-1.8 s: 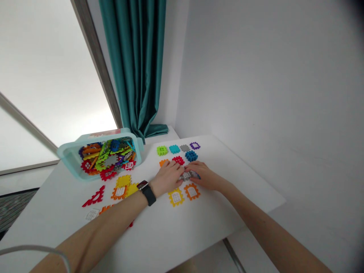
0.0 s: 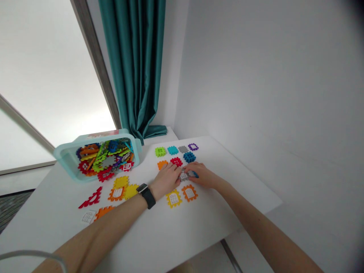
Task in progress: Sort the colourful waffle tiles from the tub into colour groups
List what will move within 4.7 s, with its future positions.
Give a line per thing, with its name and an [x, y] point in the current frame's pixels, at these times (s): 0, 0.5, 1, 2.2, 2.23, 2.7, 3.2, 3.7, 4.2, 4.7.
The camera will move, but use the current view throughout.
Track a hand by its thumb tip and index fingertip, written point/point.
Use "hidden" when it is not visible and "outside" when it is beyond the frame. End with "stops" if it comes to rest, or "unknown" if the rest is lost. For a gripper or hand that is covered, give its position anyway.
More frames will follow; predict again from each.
solid orange square tile: [103, 212] [103, 212] [103, 212] [103, 212] [103, 212] [106, 210] [104, 196] [108, 190] [112, 187] [105, 194]
left hand: [179, 179]/[179, 178] [177, 177]/[177, 174] [145, 179]/[145, 180] [92, 197]/[94, 196] [92, 197]/[94, 196] [92, 195]/[95, 189] [104, 201]/[106, 199] [104, 197]/[105, 185] [103, 196]/[110, 183] [96, 190]/[104, 186]
right hand: [190, 179]/[185, 176] [190, 176]/[185, 171] [165, 178]/[158, 177] [112, 218]/[108, 214] [110, 222]/[107, 215] [111, 217]/[108, 208] [112, 196]/[113, 197] [116, 190]/[122, 198] [111, 196]/[116, 203] [118, 198]/[114, 186]

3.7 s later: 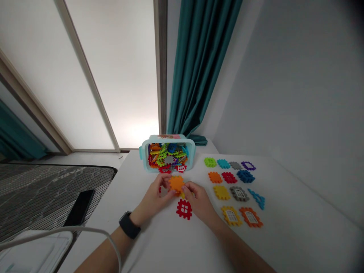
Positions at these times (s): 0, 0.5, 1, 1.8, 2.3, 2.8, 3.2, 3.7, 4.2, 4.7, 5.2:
solid orange square tile: [176, 184] [180, 183] [174, 186] [174, 196] [180, 188] stops
left hand: [175, 189]/[172, 179] [174, 187]/[175, 178] [170, 181]/[171, 180] [175, 187]/[177, 188] [176, 187]/[176, 180] [179, 195]/[178, 178] [176, 196]/[177, 180] [176, 190]/[178, 194] [179, 200]/[178, 182] [174, 196]/[178, 181] [174, 195]/[178, 181]
right hand: [182, 186]/[185, 195] [179, 190]/[179, 197] [181, 194]/[179, 182] [180, 190]/[180, 192] [186, 184]/[186, 184] [188, 184]/[185, 181] [189, 187]/[183, 183] [185, 190]/[181, 190] [186, 187]/[183, 179] [185, 187]/[184, 184] [186, 187]/[183, 177]

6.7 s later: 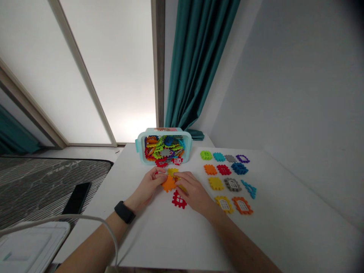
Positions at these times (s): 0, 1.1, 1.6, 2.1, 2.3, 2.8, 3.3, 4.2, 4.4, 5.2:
solid orange square tile: [169, 183] [172, 178] [174, 178] [201, 174] [212, 168] stops
left hand: [169, 177]/[164, 174] [168, 187]/[170, 172] [172, 187]/[172, 174] [197, 183]/[197, 171] [209, 177]/[208, 165] [204, 172]/[206, 167] [205, 172]/[205, 169] [205, 172]/[206, 168] [205, 172]/[206, 169] [199, 169]/[199, 170]
right hand: [178, 188]/[175, 190] [181, 183]/[178, 181] [182, 188]/[179, 182] [206, 183]/[203, 174] [216, 176]/[214, 167] [218, 172]/[213, 167] [216, 174]/[211, 170] [215, 174]/[208, 164] [215, 174]/[207, 164] [214, 169]/[207, 164]

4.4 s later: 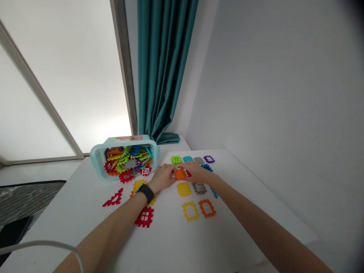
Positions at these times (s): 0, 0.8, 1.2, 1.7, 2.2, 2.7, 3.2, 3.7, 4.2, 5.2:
red triangular tile: [114, 199] [114, 199] [114, 199] [114, 199] [114, 198] [120, 195] [123, 195] [128, 192] [124, 190] [132, 194]
left hand: [174, 179]/[175, 175] [165, 178]/[166, 179] [134, 186]/[137, 186] [118, 190]/[122, 189] [111, 200]/[115, 195] [116, 199]/[116, 198] [120, 201]/[119, 196] [122, 192]/[125, 199] [123, 188]/[123, 191] [130, 211]/[128, 180]
right hand: [185, 179]/[177, 169] [181, 175]/[175, 170] [159, 185]/[152, 180] [151, 199]/[142, 192] [135, 214]/[131, 199] [131, 204]/[129, 193] [135, 205]/[131, 193] [137, 194]/[134, 193] [135, 197]/[133, 199] [141, 193]/[137, 192]

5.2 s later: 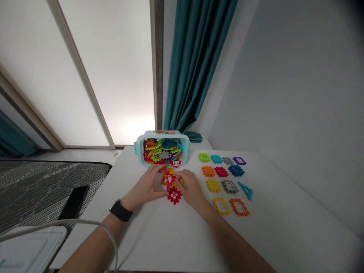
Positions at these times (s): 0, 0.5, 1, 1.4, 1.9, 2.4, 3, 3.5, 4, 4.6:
red triangular tile: [169, 180] [169, 180] [170, 180] [175, 179] [240, 196] [262, 217] stops
left hand: [169, 193]/[167, 167] [168, 193]/[168, 169] [168, 193]/[168, 170] [165, 182]/[167, 169] [193, 195]/[198, 193] [210, 202]/[214, 202] [207, 202]/[210, 202] [207, 204]/[211, 204] [209, 205]/[212, 204] [176, 185]/[179, 186]
right hand: [176, 180]/[172, 179] [177, 182]/[171, 179] [174, 184]/[170, 183] [179, 182]/[176, 181] [247, 203]/[243, 199] [272, 224]/[261, 221] [266, 230]/[258, 214] [263, 229]/[258, 214] [265, 228]/[261, 212] [202, 194]/[196, 187]

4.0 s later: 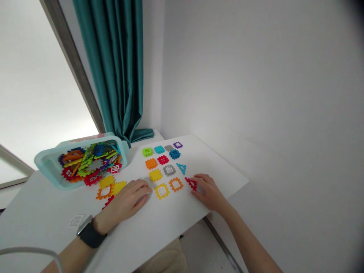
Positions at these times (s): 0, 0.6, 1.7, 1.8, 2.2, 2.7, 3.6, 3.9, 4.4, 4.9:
solid yellow square tile: [119, 187] [119, 187] [115, 193] [112, 190] [110, 191] [112, 188] [113, 189] [108, 192] [107, 194] [108, 195]
orange square tile with white window: [105, 192] hidden [104, 198] [103, 195] [90, 197] [72, 198] [93, 204] [88, 206] [88, 206] hidden
left hand: [146, 196]/[151, 194] [107, 194]/[113, 193] [102, 204]/[106, 197] [100, 199]/[105, 196] [95, 192]/[98, 197] [80, 187]/[85, 195] [95, 199]/[98, 192] [105, 206]/[102, 186] [105, 204]/[103, 189] [103, 203]/[106, 188]
right hand: [193, 191]/[189, 180] [138, 189]/[131, 185] [118, 196]/[113, 195] [115, 191]/[112, 195] [107, 190]/[113, 194] [107, 187]/[116, 192] [111, 192]/[109, 182] [109, 194]/[107, 183] [109, 194]/[108, 186] [110, 189]/[115, 186]

